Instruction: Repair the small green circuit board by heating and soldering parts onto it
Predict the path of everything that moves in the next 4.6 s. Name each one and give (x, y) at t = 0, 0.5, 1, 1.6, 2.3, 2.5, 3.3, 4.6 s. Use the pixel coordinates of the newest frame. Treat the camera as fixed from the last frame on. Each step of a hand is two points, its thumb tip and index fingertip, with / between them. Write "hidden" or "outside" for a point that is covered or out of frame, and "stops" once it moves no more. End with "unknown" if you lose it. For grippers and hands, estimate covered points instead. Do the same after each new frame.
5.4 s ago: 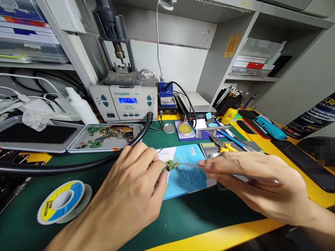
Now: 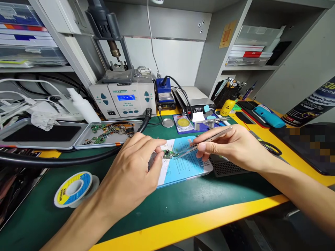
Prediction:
small green circuit board: (168, 154) (168, 154) (168, 163) stops
metal tweezers: (204, 142) (208, 135) (204, 143) (202, 142) (208, 140) (207, 142) (203, 141) (189, 139)
left hand: (161, 150)/(167, 147) (159, 152)/(166, 156) (156, 161)/(162, 166) (158, 157)/(163, 162) (157, 156)/(161, 161) (157, 156)/(159, 162) (155, 161)/(157, 166) (152, 165)/(158, 172)
right hand: (197, 151)/(192, 146) (203, 137)/(207, 148) (199, 150)/(193, 146) (196, 147)/(195, 150) (201, 147)/(197, 145) (198, 149)/(194, 146) (190, 154)/(191, 151) (178, 152)/(181, 149)

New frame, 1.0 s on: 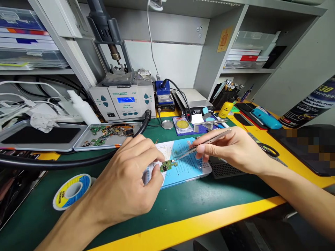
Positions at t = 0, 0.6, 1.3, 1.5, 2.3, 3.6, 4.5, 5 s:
metal tweezers: (203, 145) (201, 144) (207, 142) (206, 144) (201, 143) (188, 141) stops
left hand: (156, 163)/(162, 168) (158, 159)/(162, 164) (157, 158)/(161, 162) (156, 158)/(159, 164) (154, 163)/(157, 168) (151, 167)/(157, 174) (159, 174)/(161, 182) (159, 174)/(163, 181)
right hand: (197, 152)/(192, 148) (195, 149)/(194, 152) (200, 149)/(196, 147) (196, 150)/(193, 148) (189, 156)/(190, 153) (177, 154)/(180, 151) (178, 150)/(181, 151) (178, 146)/(183, 150)

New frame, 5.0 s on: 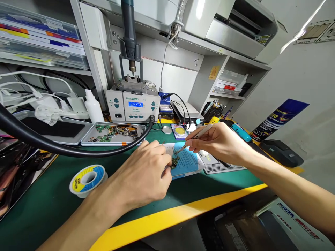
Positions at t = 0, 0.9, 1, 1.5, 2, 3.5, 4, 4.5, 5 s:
metal tweezers: (193, 139) (203, 151) (204, 150) (207, 150) (207, 149) (199, 141) stops
left hand: (167, 165)/(168, 173) (167, 164)/(168, 171) (167, 164)/(168, 171) (167, 162)/(168, 170) (167, 161)/(167, 170) (168, 161)/(168, 172) (169, 168)/(177, 175) stops
right hand: (185, 143)/(187, 147) (195, 157)/(191, 156) (196, 156)/(195, 158) (201, 153)/(200, 156) (204, 153)/(199, 150) (194, 146)/(195, 149) (192, 147)/(191, 150) stops

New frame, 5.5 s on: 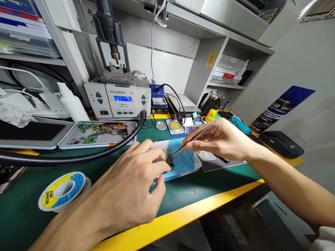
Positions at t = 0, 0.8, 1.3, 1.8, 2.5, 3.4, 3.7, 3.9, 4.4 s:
metal tweezers: (193, 139) (193, 139) (194, 139) (193, 140) (195, 141) (195, 139) (196, 138) (198, 137) (199, 134)
left hand: (162, 173)/(173, 177) (161, 173)/(171, 178) (162, 174)/(170, 178) (162, 174)/(170, 179) (162, 174)/(169, 177) (162, 174)/(173, 176) (163, 175)/(174, 176) (164, 174)/(172, 176) (158, 160)/(163, 166)
right hand: (186, 150)/(185, 151) (187, 148)/(185, 148) (186, 149)/(183, 147) (185, 147)/(184, 147) (187, 148)/(184, 147) (187, 148)/(186, 148) (187, 146)/(188, 146) (191, 143)/(192, 144) (195, 138)/(196, 140)

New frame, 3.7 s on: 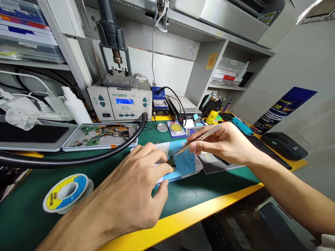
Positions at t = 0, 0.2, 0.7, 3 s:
left hand: (164, 178)/(175, 178) (165, 176)/(173, 178) (159, 162)/(164, 168) unknown
right hand: (188, 149)/(188, 149) (192, 146)/(193, 147) (196, 140)/(196, 142) unknown

